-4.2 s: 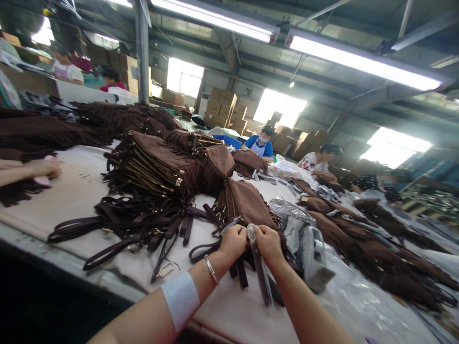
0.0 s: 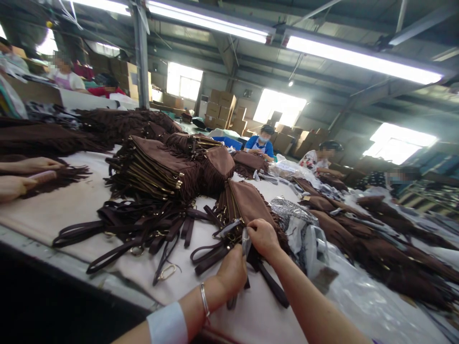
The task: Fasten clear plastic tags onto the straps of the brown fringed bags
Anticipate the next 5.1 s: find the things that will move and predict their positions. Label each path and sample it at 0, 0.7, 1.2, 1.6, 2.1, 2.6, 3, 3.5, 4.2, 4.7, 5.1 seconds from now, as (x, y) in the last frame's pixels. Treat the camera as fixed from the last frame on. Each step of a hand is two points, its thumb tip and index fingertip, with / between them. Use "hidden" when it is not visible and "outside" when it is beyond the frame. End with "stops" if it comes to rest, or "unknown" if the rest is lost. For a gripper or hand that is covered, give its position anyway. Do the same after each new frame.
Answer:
strap in long clear plastic sleeve: (244, 250) (233, 276) (237, 275) (236, 268) (233, 273) (243, 246) (243, 244) (243, 245) (246, 241) stops
left hand: (248, 258)/(250, 254) (246, 245)/(246, 256) (248, 259)/(247, 271) (218, 313)/(213, 314) (256, 240)/(253, 254) (249, 243)/(247, 254) stops
right hand: (251, 229)/(247, 230) (255, 236)/(253, 249) unknown

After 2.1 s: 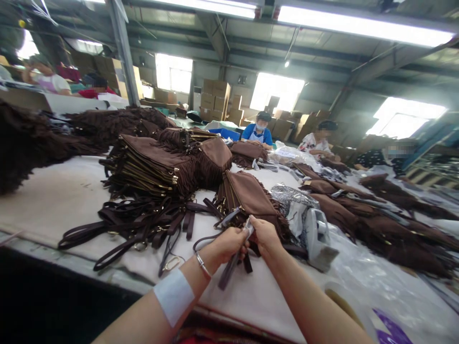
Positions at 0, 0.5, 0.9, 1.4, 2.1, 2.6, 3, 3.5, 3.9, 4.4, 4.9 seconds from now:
strap in long clear plastic sleeve: (233, 260) (242, 234) (242, 232) (242, 233) (245, 229) (247, 226) (247, 226) (247, 226) (244, 228) (240, 229) (239, 232)
left hand: (254, 227)/(253, 240) (248, 231)/(247, 241) stops
right hand: (249, 215)/(248, 224) (255, 218)/(253, 225) (246, 232)/(245, 235) (246, 230)/(242, 230) (260, 233)/(255, 228) (339, 239)/(335, 248) (336, 239)/(336, 245) (337, 260)/(336, 264) (292, 257)/(287, 259) (239, 231)/(245, 237) (241, 232)/(240, 236)

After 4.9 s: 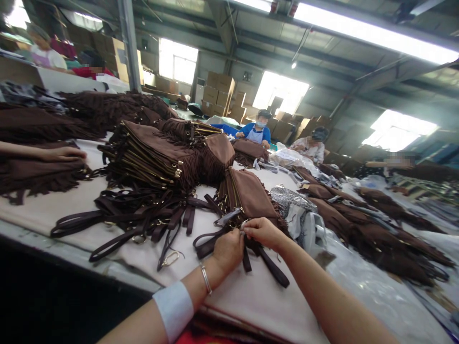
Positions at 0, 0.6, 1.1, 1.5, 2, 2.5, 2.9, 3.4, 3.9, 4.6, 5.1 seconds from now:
strap in long clear plastic sleeve: (242, 231) (243, 232) (244, 230) (243, 232) (243, 231) (243, 230) (244, 229) (244, 229) (245, 231) (227, 277) (232, 286)
left hand: (243, 235)/(241, 239) (243, 237)/(242, 240) (242, 236)/(241, 241) (243, 235)/(240, 240) (243, 236)/(239, 224) (242, 235)/(240, 232) (242, 234)/(242, 233) (240, 232)/(243, 230) (244, 234)/(246, 235) (242, 244)/(244, 244) (246, 242)/(246, 253)
right hand: (245, 232)/(243, 236) (245, 236)/(239, 238) (249, 243)/(244, 215) (246, 259)/(250, 227) (244, 260)/(250, 231) (243, 258)/(250, 232) (243, 261)/(249, 234) (253, 242)/(248, 245) (250, 239)/(249, 243) (241, 242)/(244, 247) (239, 242)/(242, 248)

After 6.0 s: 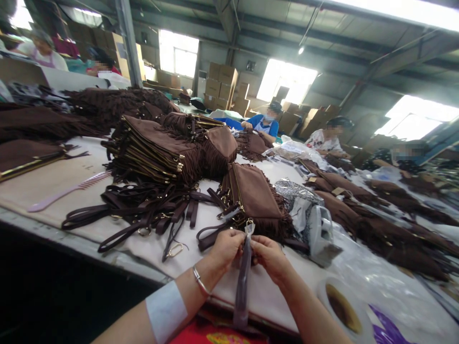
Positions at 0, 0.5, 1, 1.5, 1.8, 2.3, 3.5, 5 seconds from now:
strap in long clear plastic sleeve: (244, 277) (239, 277) (238, 271) (240, 274) (244, 274) (256, 280) (250, 281) (235, 281)
left hand: (247, 236)/(246, 241) (243, 233)/(246, 238) (242, 233)/(243, 230) (242, 233)/(246, 238) (245, 233)/(246, 236) (244, 235)/(246, 238) (258, 228)/(257, 238) (258, 235)/(252, 245)
right hand: (249, 240)/(246, 241) (246, 225)/(246, 228) (248, 222)/(248, 227) (249, 220)/(251, 226) (255, 231)/(251, 236) (248, 240)/(246, 243) (250, 242)/(249, 247) (255, 225)/(254, 233)

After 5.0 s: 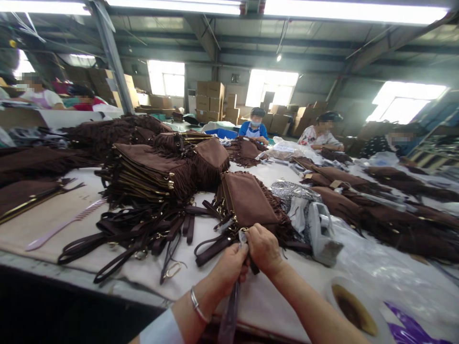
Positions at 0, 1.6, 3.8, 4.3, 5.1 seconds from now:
left hand: (251, 243)/(248, 254) (251, 235)/(253, 239) (226, 198)/(228, 200) (231, 213)/(229, 219) (226, 221)/(228, 223)
right hand: (249, 232)/(250, 240) outside unknown

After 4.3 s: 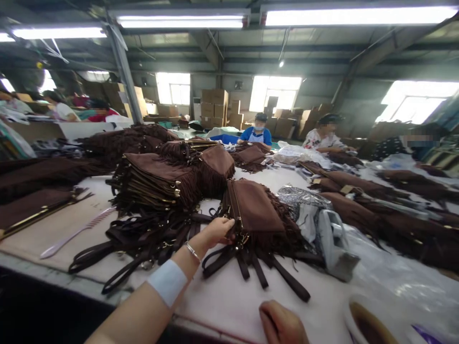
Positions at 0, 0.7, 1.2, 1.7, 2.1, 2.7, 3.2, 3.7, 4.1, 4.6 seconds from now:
brown fringed bag: (255, 207) (255, 209) (261, 211) (262, 213) (266, 217) (263, 215) (264, 215) (261, 219) stops
small clear plastic tag: hidden hidden hidden hidden hidden hidden (423, 292) (271, 270) (264, 280) (263, 304)
left hand: (237, 221)/(236, 227) (232, 229)/(235, 232) (246, 235)/(249, 241) (264, 245)/(258, 252) (262, 248)/(254, 260) (266, 248)/(256, 258) (265, 252)/(258, 259) (267, 253)/(267, 269) (269, 269)/(261, 267) (261, 254)/(263, 264)
right hand: (261, 313)/(260, 318) (247, 249)/(249, 245) (266, 245)/(266, 248) (282, 266)/(279, 258) (327, 284)/(319, 270) unknown

